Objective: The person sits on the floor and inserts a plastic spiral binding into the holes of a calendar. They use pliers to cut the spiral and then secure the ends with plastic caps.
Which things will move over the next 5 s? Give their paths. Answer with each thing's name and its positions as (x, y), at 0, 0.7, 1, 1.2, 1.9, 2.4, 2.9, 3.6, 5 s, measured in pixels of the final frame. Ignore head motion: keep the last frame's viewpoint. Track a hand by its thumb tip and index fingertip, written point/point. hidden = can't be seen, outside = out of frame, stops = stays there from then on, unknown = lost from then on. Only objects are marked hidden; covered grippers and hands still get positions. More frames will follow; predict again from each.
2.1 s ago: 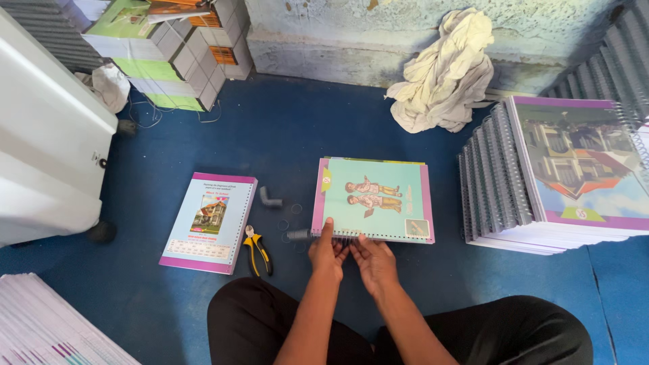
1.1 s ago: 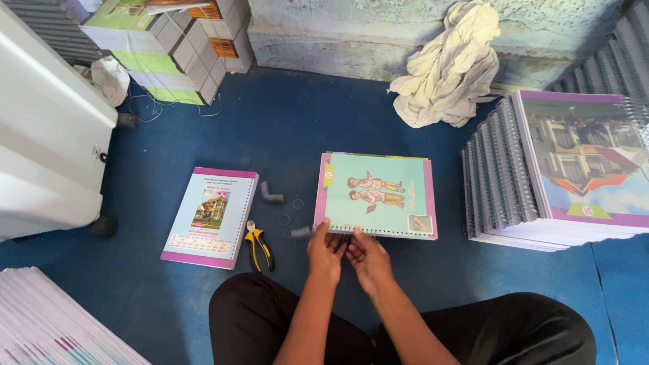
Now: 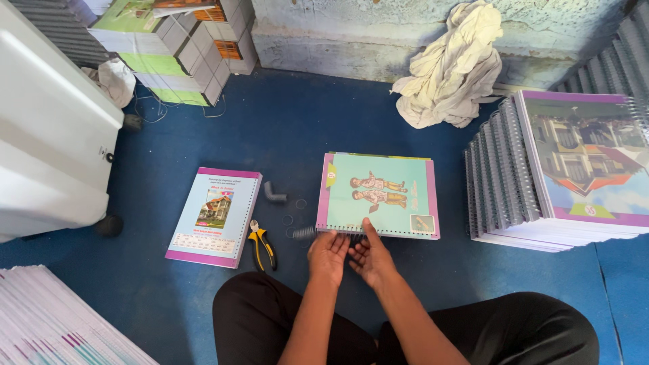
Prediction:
left hand: (331, 230)/(331, 228) (327, 226)/(327, 224) (329, 221)/(329, 227) (328, 219)/(327, 221) (328, 225)/(328, 223) (328, 214)/(330, 220) (337, 227)/(334, 226) (327, 228)/(326, 226) (329, 214)/(334, 224)
right hand: (367, 221)/(361, 241) (382, 219)/(368, 230) (376, 226)/(365, 228) (375, 229)/(366, 230) (381, 220)/(367, 235) (365, 231)/(368, 228) (374, 222)/(361, 230) (367, 224)/(365, 236) (380, 228)/(365, 229)

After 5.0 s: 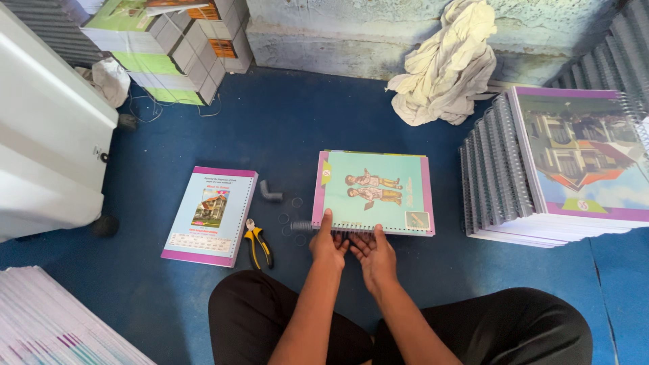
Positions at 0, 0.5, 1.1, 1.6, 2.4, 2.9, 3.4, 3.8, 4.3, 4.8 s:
left hand: (329, 212)/(334, 222) (332, 226)/(329, 224) (325, 217)/(328, 220) (330, 219)/(328, 226) (332, 221)/(332, 228) (320, 224)/(326, 220) (324, 214)/(328, 224) (332, 228)/(331, 226) (334, 221)/(331, 222) (334, 223)/(332, 220)
right hand: (380, 226)/(364, 227) (384, 221)/(367, 230) (384, 226)/(370, 227) (369, 227)/(366, 220) (368, 225)/(362, 223) (367, 223)/(366, 234) (362, 233)/(364, 227) (373, 218)/(365, 234) (387, 225)/(376, 225) (388, 220)/(373, 230)

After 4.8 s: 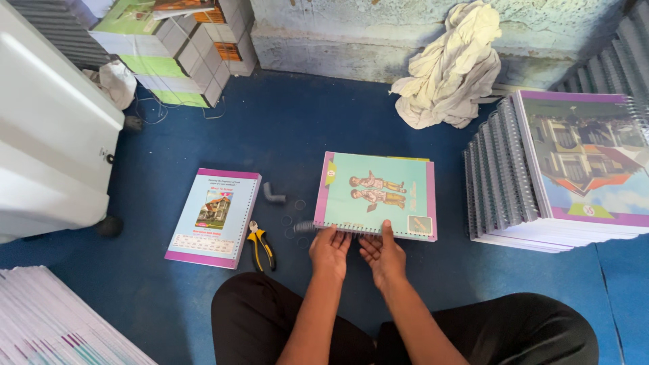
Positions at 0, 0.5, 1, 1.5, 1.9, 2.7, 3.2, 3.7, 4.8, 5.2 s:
right hand: (387, 222)/(372, 233) (372, 230)/(372, 230) (379, 225)/(369, 229) (368, 230)/(368, 233) (374, 224)/(365, 229) (372, 222)/(367, 234) (365, 231)/(365, 232) (381, 224)/(370, 229) (391, 227)/(376, 230) (390, 222)/(377, 228)

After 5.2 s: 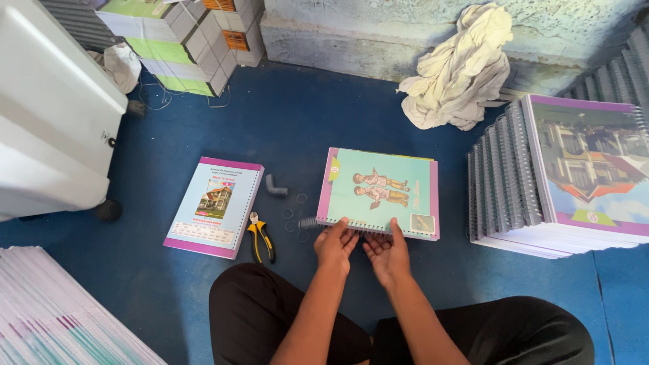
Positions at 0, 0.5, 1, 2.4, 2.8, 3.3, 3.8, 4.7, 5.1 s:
left hand: (345, 220)/(342, 222) (333, 218)/(337, 218) (342, 213)/(342, 221) (343, 224)/(340, 219) (343, 213)/(343, 223) (330, 218)/(334, 218) (333, 215)/(333, 220) (344, 219)/(341, 222) (335, 214)/(338, 217)
right hand: (395, 221)/(381, 226) (381, 224)/(378, 229) (373, 229)/(375, 221) (375, 220)/(371, 235) (391, 228)/(378, 230) (398, 223)/(379, 236) (401, 220)/(382, 226) (403, 223)/(383, 231) (381, 228)/(381, 228)

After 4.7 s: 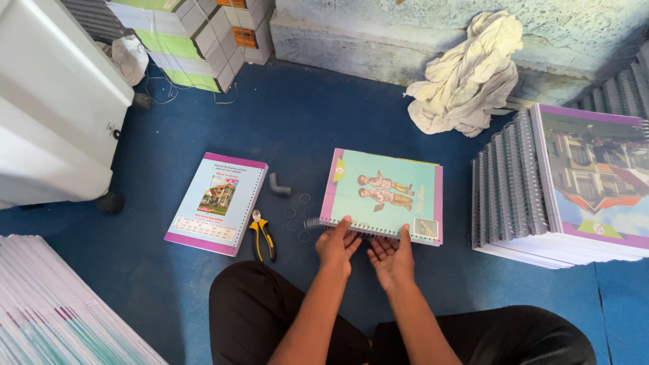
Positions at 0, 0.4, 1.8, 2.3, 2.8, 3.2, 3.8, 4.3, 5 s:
left hand: (348, 220)/(345, 223) (339, 215)/(342, 218) (331, 215)/(325, 224) (341, 221)/(337, 217) (342, 212)/(341, 224) (349, 222)/(348, 220) (346, 220)/(347, 223) (351, 216)/(349, 217) (345, 227)/(349, 228)
right hand: (407, 227)/(386, 234) (385, 231)/(385, 231) (379, 230)/(377, 226) (380, 223)/(375, 234) (379, 232)/(373, 228) (383, 226)/(374, 237) (379, 239)/(375, 239) (394, 235)/(379, 239) (404, 241)/(385, 248)

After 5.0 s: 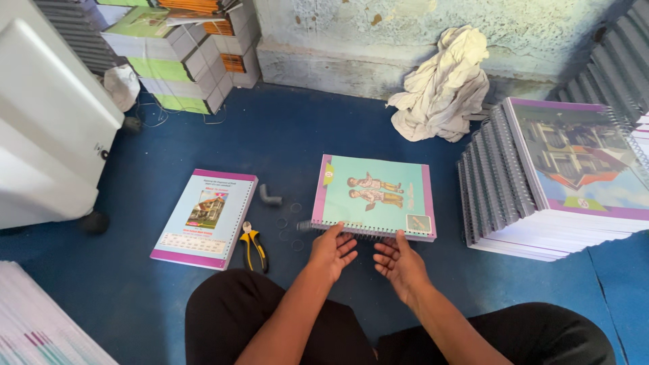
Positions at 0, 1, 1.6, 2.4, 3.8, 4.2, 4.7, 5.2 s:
left hand: (341, 224)/(345, 227) (344, 222)/(342, 222) (328, 217)/(332, 218) (324, 217)/(329, 218) (337, 217)/(339, 220) (347, 215)/(343, 228) (328, 219)/(330, 219) (322, 211)/(327, 219)
right hand: (401, 230)/(383, 242) (399, 222)/(380, 240) (395, 221)/(381, 241) (387, 224)/(382, 238) (379, 227)/(376, 236) (381, 226)/(374, 231) (386, 222)/(376, 238) (403, 224)/(383, 235)

